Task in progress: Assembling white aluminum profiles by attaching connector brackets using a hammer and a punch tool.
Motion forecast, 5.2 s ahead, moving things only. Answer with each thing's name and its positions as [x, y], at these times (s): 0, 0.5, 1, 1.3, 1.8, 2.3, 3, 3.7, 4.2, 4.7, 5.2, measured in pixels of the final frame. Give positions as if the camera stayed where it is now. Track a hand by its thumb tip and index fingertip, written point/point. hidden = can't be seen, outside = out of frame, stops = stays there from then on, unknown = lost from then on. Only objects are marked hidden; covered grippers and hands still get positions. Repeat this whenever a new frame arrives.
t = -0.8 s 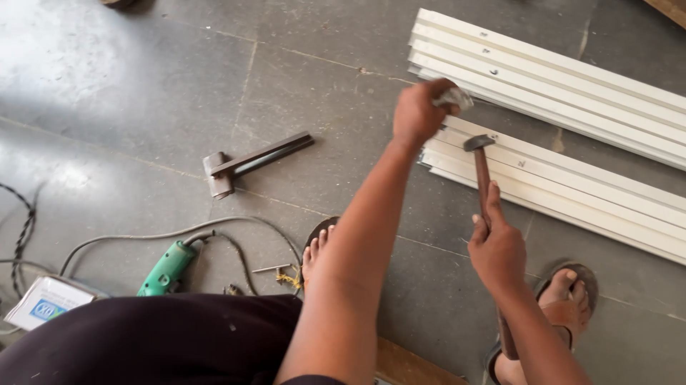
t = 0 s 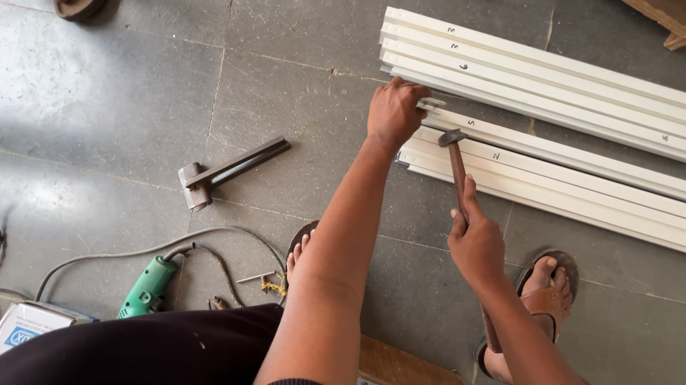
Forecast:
wooden-handled hammer: [467, 212] [475, 187] [471, 185] [475, 192] [475, 196] [476, 198] [480, 170] [447, 260] [419, 270] stops
small white connector piece with metal pins: [431, 104] [433, 106] [434, 109] [434, 106] [431, 104] [432, 104] [429, 105] [429, 103] [423, 107] [395, 51] [341, 85]
bunch of long white aluminum profiles: [557, 190] [557, 190] [557, 190] [557, 190] [557, 190] [557, 190] [557, 190] [557, 190] [551, 169] [547, 161] [537, 156]
left hand: [424, 111]/[429, 97] [413, 110]/[430, 103] [413, 109]/[427, 105] [415, 112]/[428, 101] [418, 112]/[424, 99] [417, 112]/[423, 102] [414, 113]/[418, 105] [420, 115]/[420, 95] [421, 114]/[420, 95] [396, 52]/[388, 43] [465, 205]/[492, 160]
right hand: [454, 213]/[474, 175] [461, 185]/[486, 149] [456, 180]/[480, 143] [461, 185]/[486, 151] [459, 194]/[487, 158] [463, 192]/[489, 157] [468, 169]/[492, 127] [434, 245]/[426, 247] [471, 200]/[489, 116] [475, 196]/[483, 123] [489, 182]/[466, 135]

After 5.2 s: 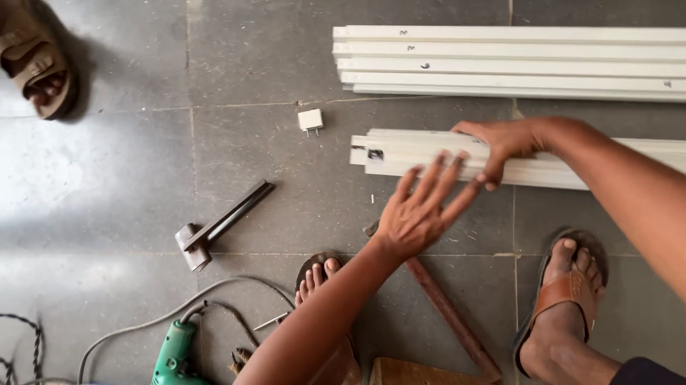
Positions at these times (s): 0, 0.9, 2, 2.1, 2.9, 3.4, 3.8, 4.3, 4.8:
bunch of long white aluminum profiles: [525, 160] [527, 162] [543, 160] [548, 161] [553, 159] [555, 160] [561, 158] [577, 148] [577, 148]
long white aluminum profile: hidden hidden [564, 170] [570, 173] [570, 167] [568, 169] [573, 167] [585, 173] [583, 169]
left hand: [462, 221]/[478, 173] [412, 186]/[454, 124] [413, 205]/[436, 114] [417, 191]/[414, 112] [386, 150]/[370, 120] [389, 140]/[367, 117] [389, 153]/[374, 150] [385, 156]/[372, 150] [386, 141]/[367, 144]
right hand: [484, 191]/[453, 140] [460, 129]/[494, 120] [480, 211]/[476, 120] [480, 210]/[475, 119] [474, 205]/[474, 116] [468, 199]/[483, 117] [478, 188]/[483, 178] [491, 192]/[488, 196] [481, 187]/[486, 184]

